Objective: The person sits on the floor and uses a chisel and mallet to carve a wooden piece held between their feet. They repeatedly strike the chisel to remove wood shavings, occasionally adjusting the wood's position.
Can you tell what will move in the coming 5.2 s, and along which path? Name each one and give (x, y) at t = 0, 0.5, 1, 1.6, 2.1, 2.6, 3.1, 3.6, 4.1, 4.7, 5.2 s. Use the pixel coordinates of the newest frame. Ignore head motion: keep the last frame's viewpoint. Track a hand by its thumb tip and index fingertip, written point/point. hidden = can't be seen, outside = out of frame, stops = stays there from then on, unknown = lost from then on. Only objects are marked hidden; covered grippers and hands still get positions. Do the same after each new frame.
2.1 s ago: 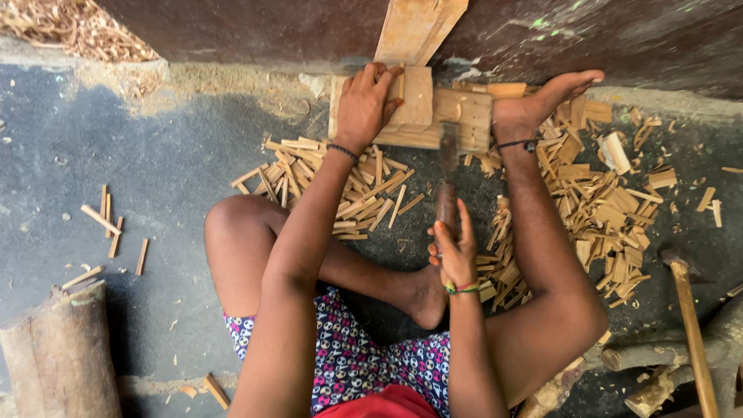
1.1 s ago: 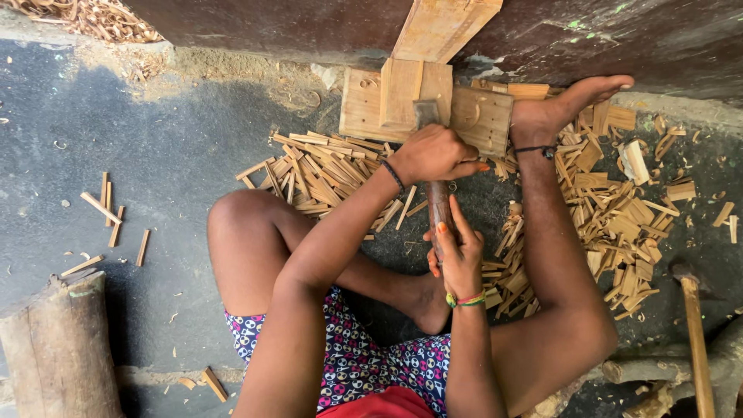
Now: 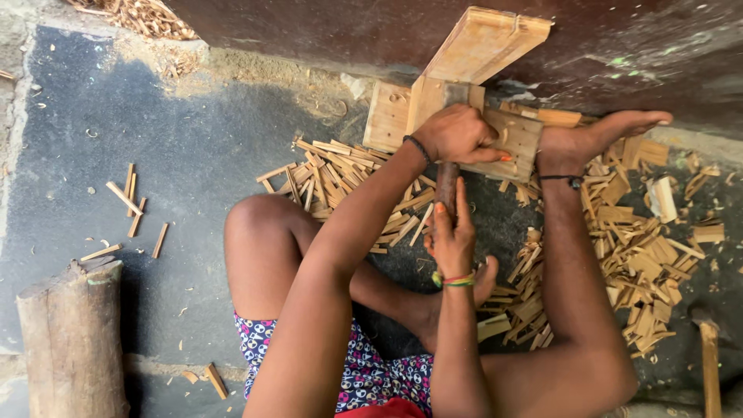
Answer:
wood-handled chisel: (448, 167) (448, 173) (477, 201) (481, 212) (456, 214) (454, 208) (454, 206) (450, 202) (448, 183) (461, 179) (461, 206)
left hand: (502, 156)/(468, 149) (486, 149)/(477, 137) (442, 140)/(442, 111) (465, 148)/(451, 112) (507, 206)/(483, 194) (500, 201)/(478, 190) (502, 195)/(479, 186) (500, 201)/(463, 185) (501, 181)/(465, 166) (523, 164)/(501, 153) (514, 189)/(499, 182)
right hand: (439, 207)/(459, 179) (449, 205)/(459, 180) (471, 236)/(489, 212) (476, 255)/(493, 229) (460, 254)/(469, 225) (458, 248)/(468, 221) (455, 249)/(466, 221) (449, 245)/(462, 218) (445, 225)/(461, 199) (469, 212)/(474, 189) (462, 248)/(475, 218)

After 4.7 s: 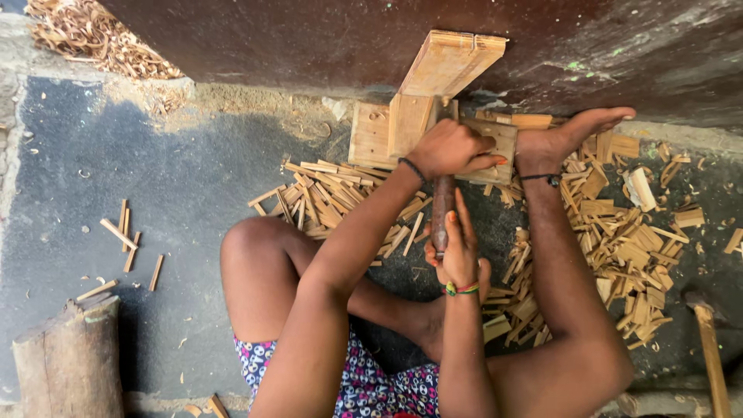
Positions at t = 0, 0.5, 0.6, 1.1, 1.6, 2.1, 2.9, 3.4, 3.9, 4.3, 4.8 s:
wood-handled chisel: (443, 180) (445, 206) (441, 206) (435, 195) (433, 181) (435, 165) (472, 202) (473, 211) (447, 213) stops
left hand: (501, 161)/(480, 152) (494, 186)/(480, 180) (488, 183)/(473, 179) (481, 171)/(464, 173) (481, 157)/(462, 159) (488, 140)/(469, 139) (432, 149)/(429, 122) (425, 144)/(415, 121) (495, 198)/(489, 180) (490, 194)/(475, 185) (488, 191)/(472, 185)
right hand: (453, 212)/(457, 189) (450, 247)/(460, 217) (446, 246)/(454, 218) (439, 236)/(450, 209) (434, 220)/(447, 192) (441, 195)/(448, 173) (475, 236)/(485, 212) (474, 250)/(486, 224) (453, 251)/(458, 224) stops

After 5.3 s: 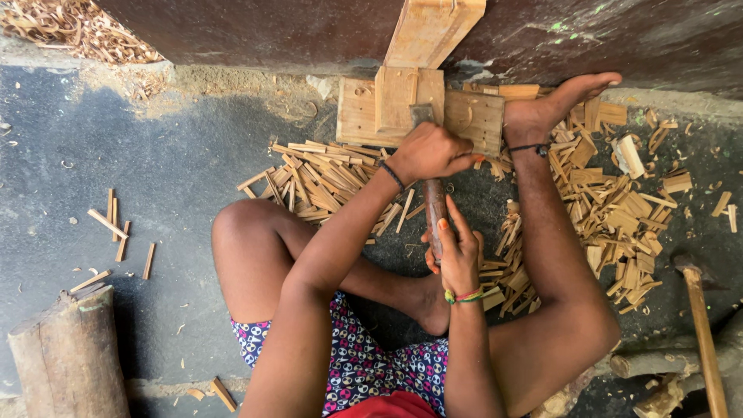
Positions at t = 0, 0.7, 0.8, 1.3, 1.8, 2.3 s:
wood-handled chisel: (433, 182) (423, 178) (423, 177) (418, 147) (414, 148) (489, 169)
left hand: (477, 159)/(460, 156) (471, 157)/(447, 155) (471, 156)/(445, 154) (472, 130)/(436, 129) (458, 116)/(438, 118) (411, 127)/(392, 109)
right hand: (441, 221)/(445, 195) (431, 217)/(437, 192) (430, 217)/(437, 191) (422, 181)/(431, 158) (431, 173)/(424, 152) (497, 202)/(494, 180)

